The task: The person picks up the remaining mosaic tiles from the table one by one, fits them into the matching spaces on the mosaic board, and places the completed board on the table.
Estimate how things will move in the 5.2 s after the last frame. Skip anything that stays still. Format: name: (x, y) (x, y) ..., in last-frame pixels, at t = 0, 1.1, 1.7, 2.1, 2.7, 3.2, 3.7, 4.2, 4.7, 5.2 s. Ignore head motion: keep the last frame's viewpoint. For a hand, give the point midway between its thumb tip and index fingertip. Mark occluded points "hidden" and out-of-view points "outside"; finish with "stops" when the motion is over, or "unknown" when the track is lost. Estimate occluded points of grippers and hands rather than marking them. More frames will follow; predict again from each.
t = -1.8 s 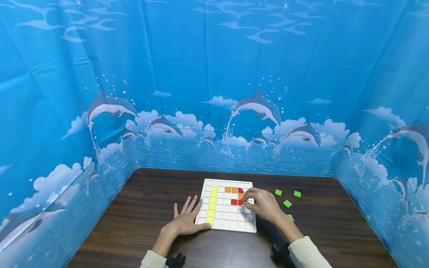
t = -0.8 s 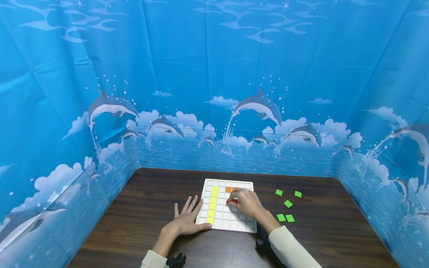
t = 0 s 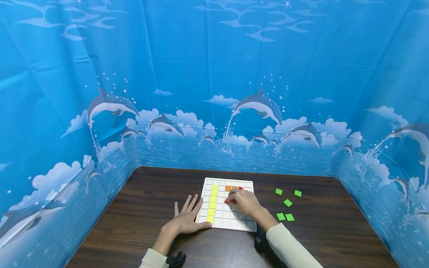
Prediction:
green square tile: (281, 217) (281, 217) (281, 217) (281, 217) (281, 218) (280, 218) (278, 217) (272, 215) (261, 211) (250, 210)
right hand: (223, 203) (233, 204) (257, 207) (273, 213) (278, 223) (278, 223) (276, 222) (270, 219) (258, 216) (247, 213)

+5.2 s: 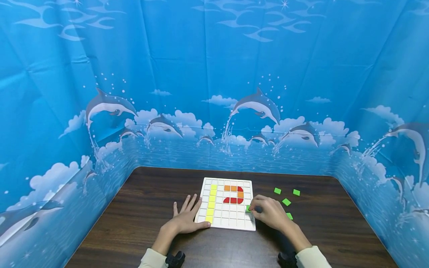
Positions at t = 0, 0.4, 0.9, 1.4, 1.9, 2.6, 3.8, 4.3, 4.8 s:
green square tile: (249, 209) (240, 208) (232, 207) (227, 206) stops
right hand: (246, 212) (237, 211) (228, 209) (222, 210) (221, 210) (232, 210) (280, 221) (282, 220) (284, 221)

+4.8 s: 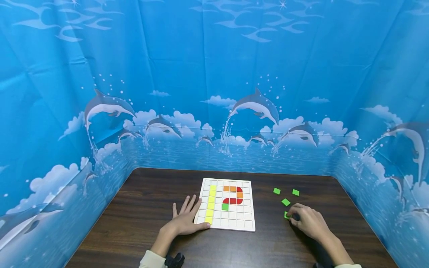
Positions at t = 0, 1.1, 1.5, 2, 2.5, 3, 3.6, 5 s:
green square tile: (287, 215) (274, 211) (266, 211) (253, 210) (240, 211) (228, 213) (224, 214) (225, 215)
right hand: (283, 221) (271, 216) (263, 215) (249, 214) (237, 215) (225, 216) (221, 218) (232, 216)

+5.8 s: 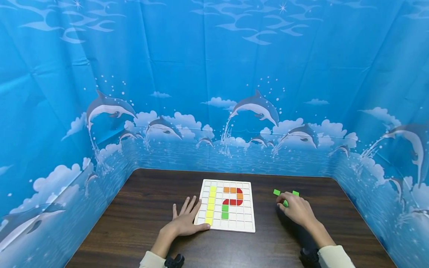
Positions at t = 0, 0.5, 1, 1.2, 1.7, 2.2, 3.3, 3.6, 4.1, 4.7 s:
green square tile: (286, 204) (287, 203) (286, 204) (286, 204) (279, 204) (269, 204) (234, 215) (226, 223) stops
right hand: (273, 205) (279, 206) (281, 206) (281, 206) (276, 207) (265, 209) (230, 220) (222, 225) (220, 228) (220, 229)

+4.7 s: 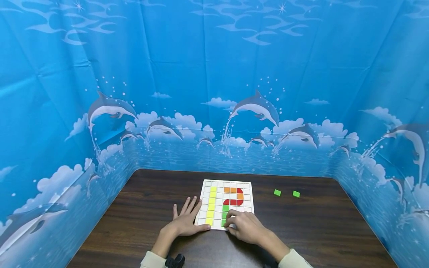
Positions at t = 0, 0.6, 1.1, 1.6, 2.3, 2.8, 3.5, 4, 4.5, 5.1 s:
green square tile: (278, 192) (278, 192) (278, 192) (277, 192) (276, 193) (273, 195) (261, 198) (249, 206) (237, 217) (232, 224)
right hand: (221, 229) (233, 219) (263, 196) (273, 194) (273, 196) (270, 199) (257, 203) (246, 210) (234, 222) (228, 229)

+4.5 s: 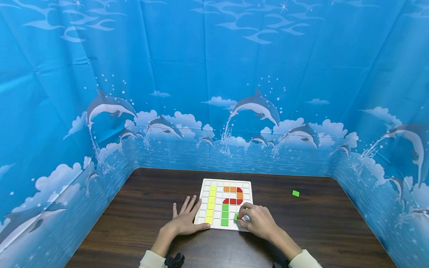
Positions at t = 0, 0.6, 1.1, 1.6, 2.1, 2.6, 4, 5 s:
green square tile: (296, 194) (296, 194) (296, 194) (296, 194) (296, 194) (295, 193) (291, 197) (268, 202)
right hand: (234, 221) (228, 228) (230, 227) (250, 215) (276, 202) (293, 194) (288, 200) (264, 207)

